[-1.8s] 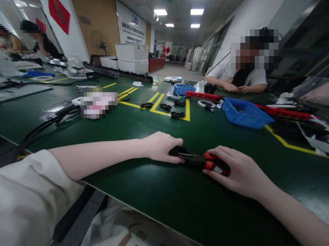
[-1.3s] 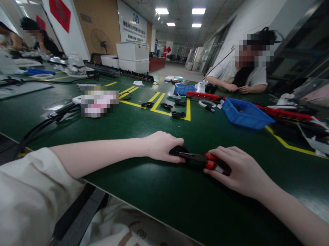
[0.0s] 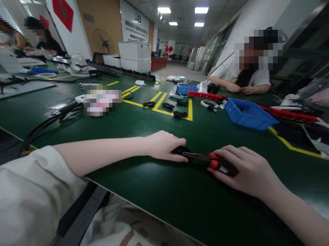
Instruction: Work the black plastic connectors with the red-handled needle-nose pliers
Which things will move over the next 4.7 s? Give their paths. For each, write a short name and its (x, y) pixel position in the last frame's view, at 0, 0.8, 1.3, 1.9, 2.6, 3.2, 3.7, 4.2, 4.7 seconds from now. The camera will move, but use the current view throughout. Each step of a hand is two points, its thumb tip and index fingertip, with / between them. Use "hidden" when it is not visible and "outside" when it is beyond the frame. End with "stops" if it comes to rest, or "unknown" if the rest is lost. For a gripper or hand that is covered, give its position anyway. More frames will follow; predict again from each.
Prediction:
red-handled needle-nose pliers: (211, 161) (212, 160) (211, 159) (215, 152) (216, 156) (213, 159) stops
right hand: (211, 166)/(213, 157) (213, 166)/(212, 154) (213, 165)/(211, 156) (214, 160)/(213, 144) (215, 161)/(213, 146) (213, 163)/(212, 150) (212, 164)/(212, 155) (220, 156)/(213, 154) (220, 157)/(214, 152)

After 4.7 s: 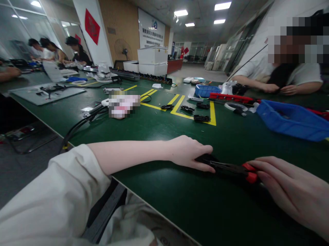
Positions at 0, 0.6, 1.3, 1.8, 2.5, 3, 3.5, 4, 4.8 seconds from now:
right hand: (258, 174)/(248, 166) (259, 174)/(251, 164) (254, 175)/(247, 165) (256, 175)/(243, 165) (255, 175)/(240, 161) (256, 176)/(242, 161) (258, 174)/(245, 165) (249, 175)/(244, 168) (237, 178)/(241, 169)

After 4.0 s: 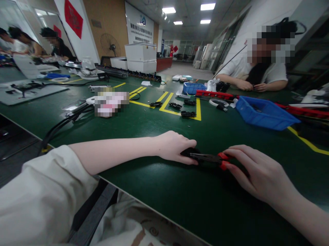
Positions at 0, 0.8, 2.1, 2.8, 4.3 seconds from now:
right hand: (226, 162)/(222, 156) (217, 165)/(220, 157) (219, 168)/(222, 160) (219, 167)/(221, 161) (223, 164)/(224, 151)

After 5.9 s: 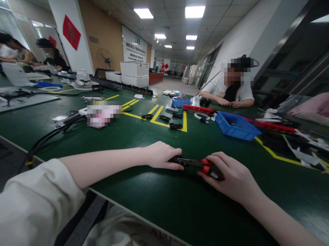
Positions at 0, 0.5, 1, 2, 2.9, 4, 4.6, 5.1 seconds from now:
right hand: (202, 170)/(205, 161) (206, 168)/(210, 158) (203, 170)/(207, 162) (204, 169)/(206, 161) (204, 170)/(206, 162) (205, 167)/(207, 154) (203, 170)/(205, 158) (203, 170)/(202, 158)

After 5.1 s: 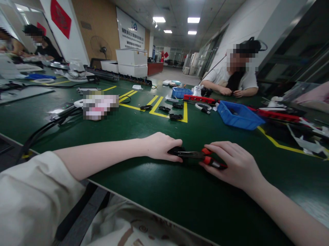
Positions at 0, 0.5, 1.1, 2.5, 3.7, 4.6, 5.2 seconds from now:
right hand: (204, 160)/(203, 148) (202, 162)/(203, 152) (204, 161)/(205, 152) (209, 156)/(204, 147) (199, 163)/(205, 154) stops

